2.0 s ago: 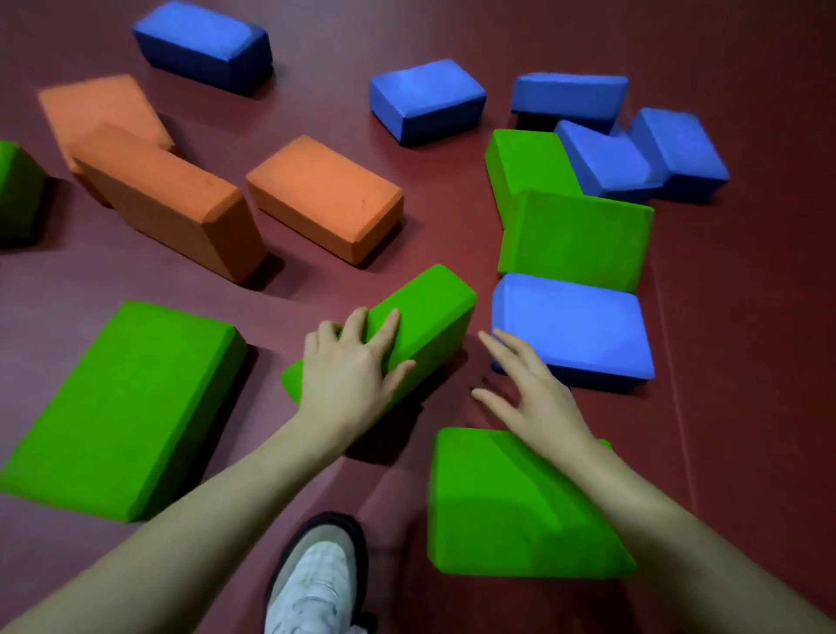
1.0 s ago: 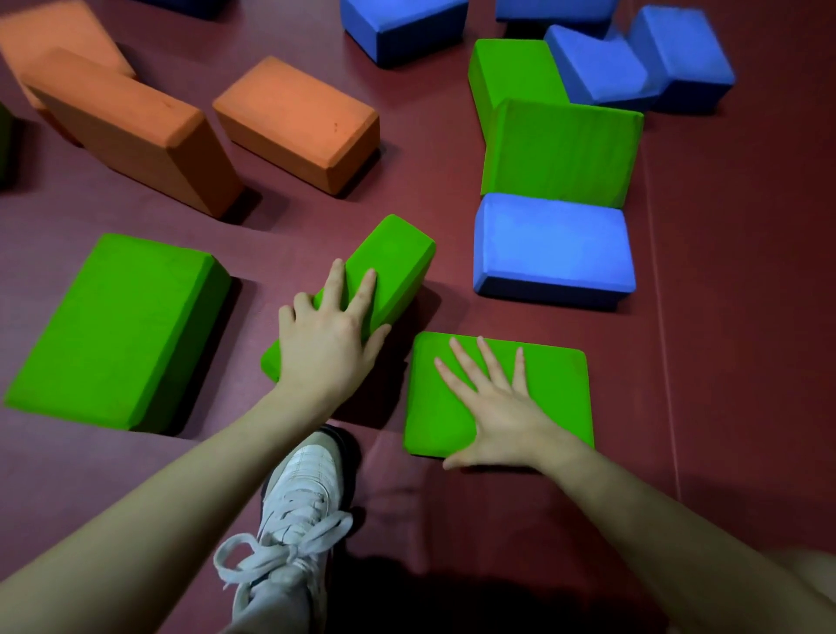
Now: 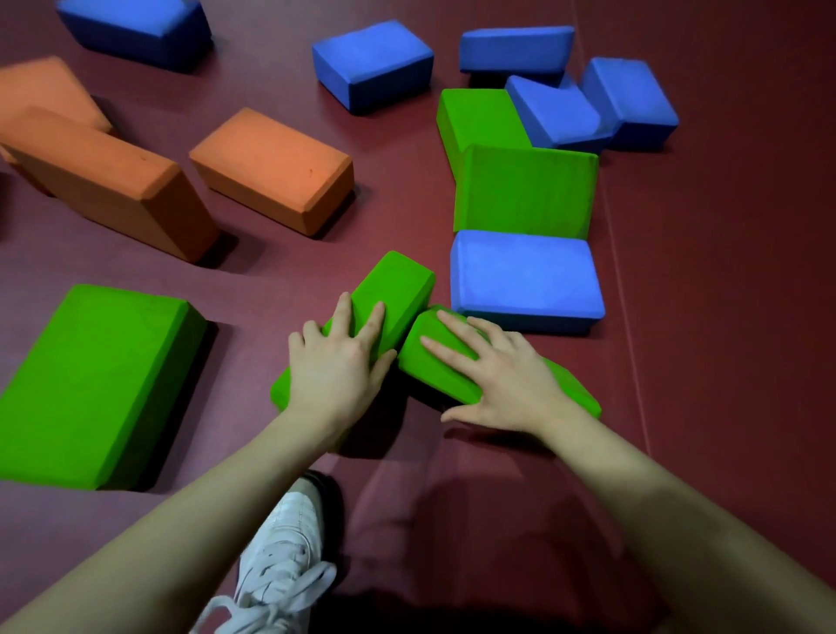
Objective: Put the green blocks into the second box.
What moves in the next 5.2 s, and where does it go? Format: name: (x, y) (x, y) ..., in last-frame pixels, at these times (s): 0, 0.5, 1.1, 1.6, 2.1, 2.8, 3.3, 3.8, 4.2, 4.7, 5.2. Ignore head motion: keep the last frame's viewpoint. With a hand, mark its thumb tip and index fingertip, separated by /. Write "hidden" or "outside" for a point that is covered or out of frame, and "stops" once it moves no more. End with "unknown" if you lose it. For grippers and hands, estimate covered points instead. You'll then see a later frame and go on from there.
green foam block: (361, 328) (334, 268) outside hidden hidden hidden hidden hidden hidden hidden hidden
green foam block: (496, 373) (478, 304) hidden hidden hidden hidden hidden hidden hidden hidden hidden
left hand: (386, 361)/(372, 313) (358, 221)/(342, 162) unknown
right hand: (443, 415)/(425, 334) (427, 273)/(437, 209) unknown

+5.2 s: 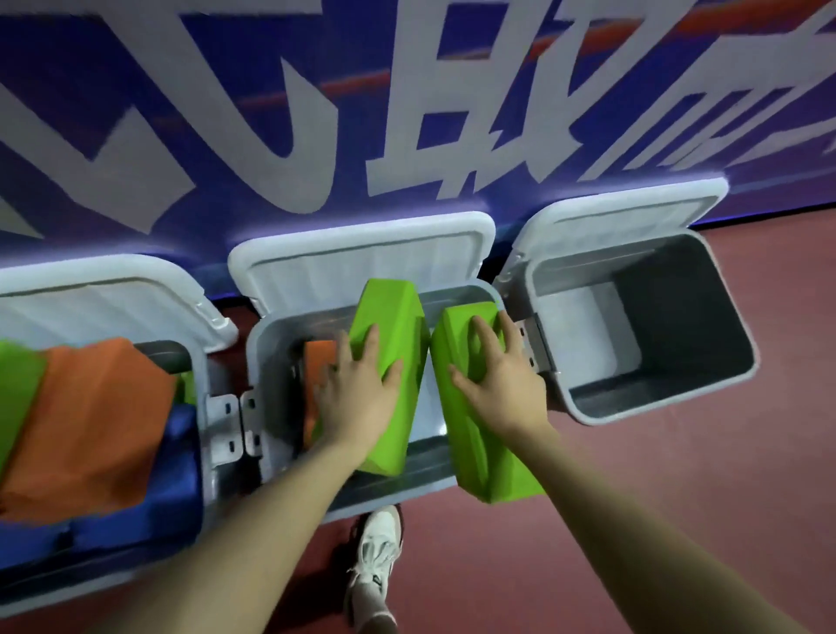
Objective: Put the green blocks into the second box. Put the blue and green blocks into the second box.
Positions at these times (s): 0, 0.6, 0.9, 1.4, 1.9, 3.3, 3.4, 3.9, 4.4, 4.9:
green foam block: (383, 375) (405, 380) (405, 380) (405, 380) (405, 380) hidden hidden hidden hidden hidden
green foam block: (483, 401) (443, 365) (443, 365) (443, 365) (443, 365) hidden hidden hidden hidden hidden
left hand: (397, 356)/(370, 319) (392, 387)/(382, 349) (308, 421)/(316, 354) unknown
right hand: (449, 361)/(477, 313) (452, 382)/(463, 351) (399, 418)/(424, 365) outside unknown

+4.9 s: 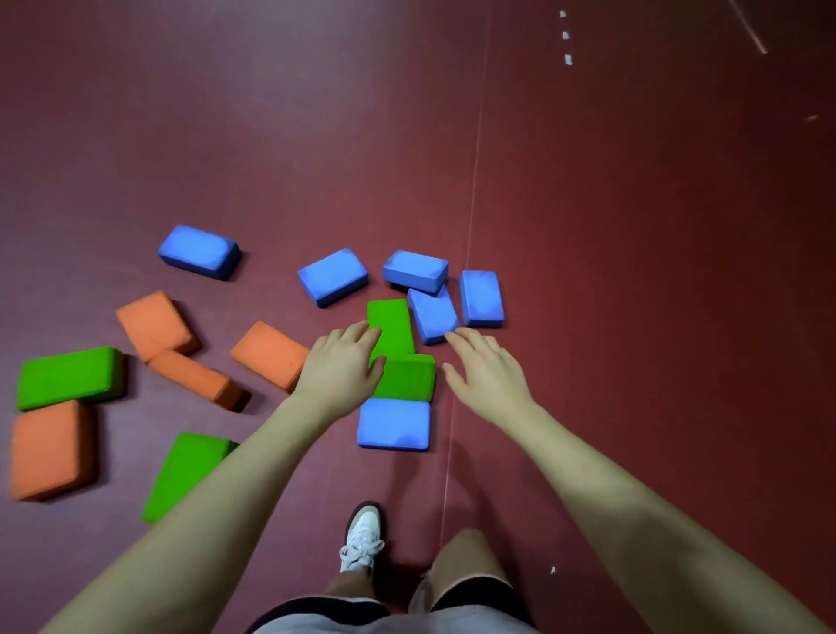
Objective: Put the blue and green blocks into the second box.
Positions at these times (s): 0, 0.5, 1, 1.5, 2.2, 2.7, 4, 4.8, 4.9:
blue foam block: (395, 424) (395, 424) (395, 424) (391, 424) (392, 460) (398, 470) (360, 421) (345, 448) (330, 457)
green foam block: (405, 376) (405, 376) (405, 376) (405, 376) (405, 376) (405, 376) (396, 377) (380, 393) (367, 395)
left hand: (379, 362)/(373, 332) (393, 334)/(378, 330) (395, 396)/(384, 390) (395, 415)/(385, 397) (397, 459)/(379, 438) (400, 457)/(394, 448) (371, 409)/(352, 401) (354, 429)/(332, 420) (339, 434)/(314, 427)
right hand: (446, 366)/(448, 334) (434, 328)/(426, 312) (419, 378)/(411, 367) (410, 415)/(408, 399) (404, 450)/(399, 421) (420, 457)/(412, 439) (404, 384)/(398, 359) (390, 411)/(376, 394) (376, 415)/(359, 395)

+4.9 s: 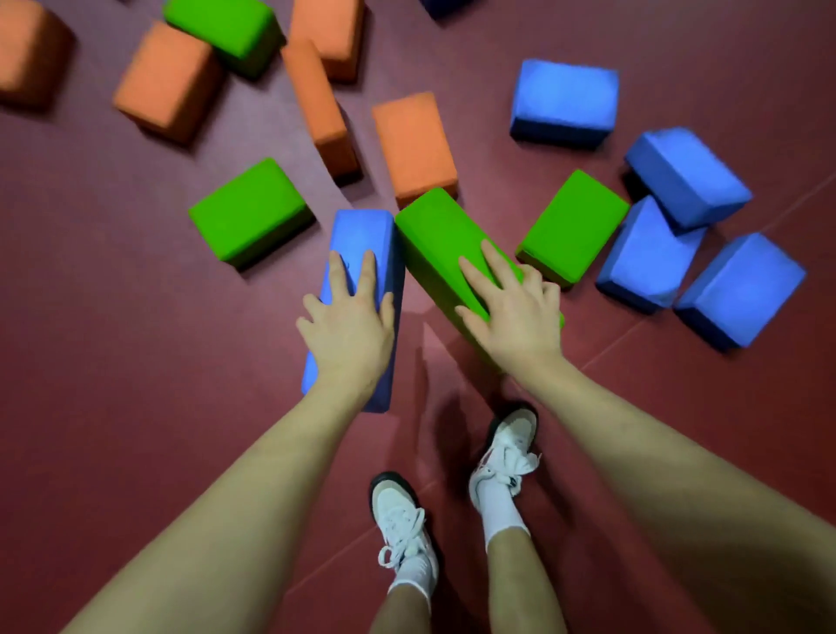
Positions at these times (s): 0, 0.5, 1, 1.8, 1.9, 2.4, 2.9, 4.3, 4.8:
blue foam block: (355, 309) outside hidden hidden hidden hidden hidden outside outside
green foam block: (473, 275) (207, 145) outside hidden hidden hidden hidden outside outside
left hand: (385, 289)/(363, 248) outside unknown
right hand: (460, 312)/(462, 263) outside unknown

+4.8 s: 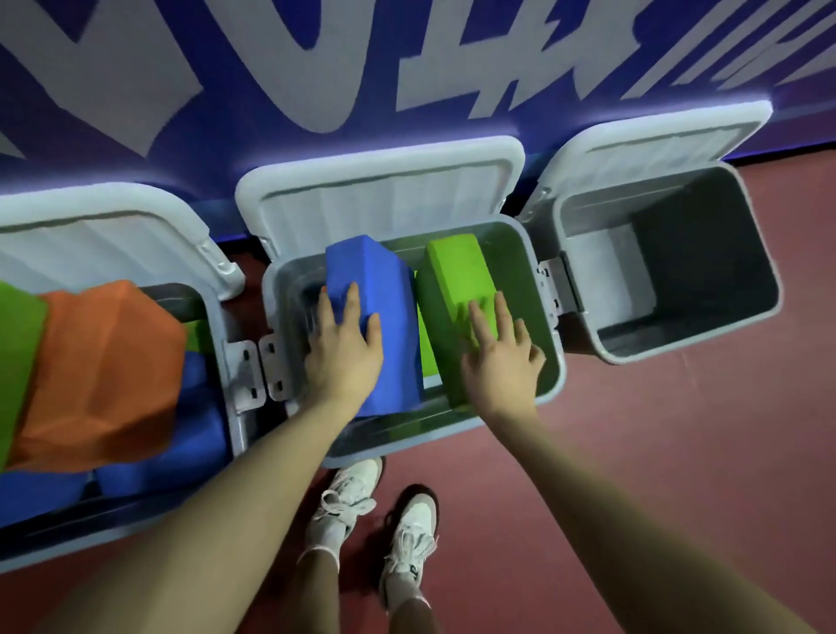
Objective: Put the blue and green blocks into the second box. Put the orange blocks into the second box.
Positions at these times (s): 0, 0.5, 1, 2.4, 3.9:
blue foam block: (371, 327) (367, 365) (367, 365) hidden hidden
green foam block: (464, 318) (450, 338) (450, 338) hidden hidden
left hand: (373, 313)/(348, 281) (370, 304)/(355, 287) (778, 311)/(648, 237) unknown
right hand: (462, 340)/(471, 300) (493, 330)/(497, 288) outside unknown

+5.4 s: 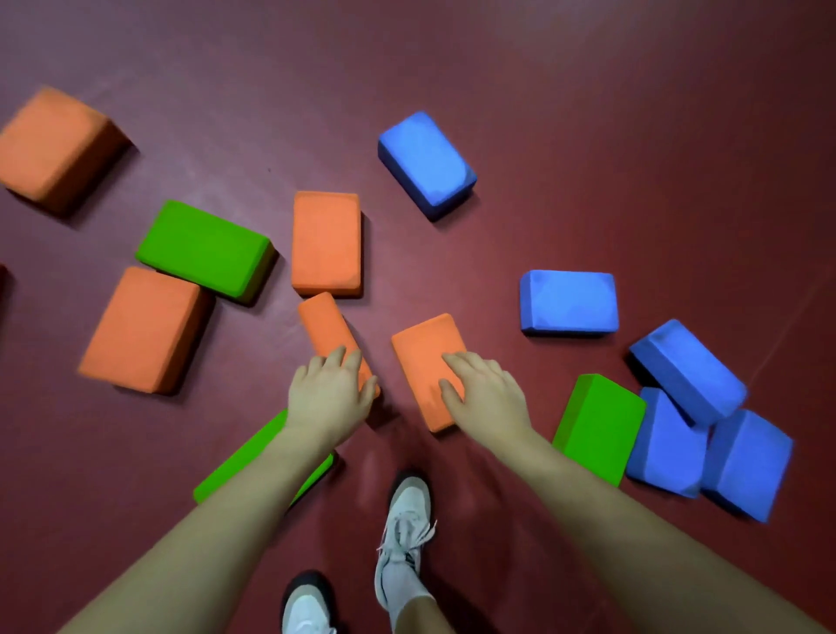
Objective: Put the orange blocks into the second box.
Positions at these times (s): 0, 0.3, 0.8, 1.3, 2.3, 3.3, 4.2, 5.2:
orange foam block: (336, 340) (336, 340) (357, 351) (401, 349) (371, 371) hidden hidden hidden
orange foam block: (434, 369) (434, 369) (442, 370) (468, 369) (461, 369) hidden hidden hidden
left hand: (374, 371)/(357, 340) (377, 368)/(350, 338) (384, 378)/(358, 347) (424, 384)/(404, 359) (410, 422)/(374, 355) unknown
right hand: (442, 377)/(443, 347) (419, 377)/(423, 353) (403, 381)/(424, 340) (464, 371)/(469, 345) (453, 411)/(473, 342) unknown

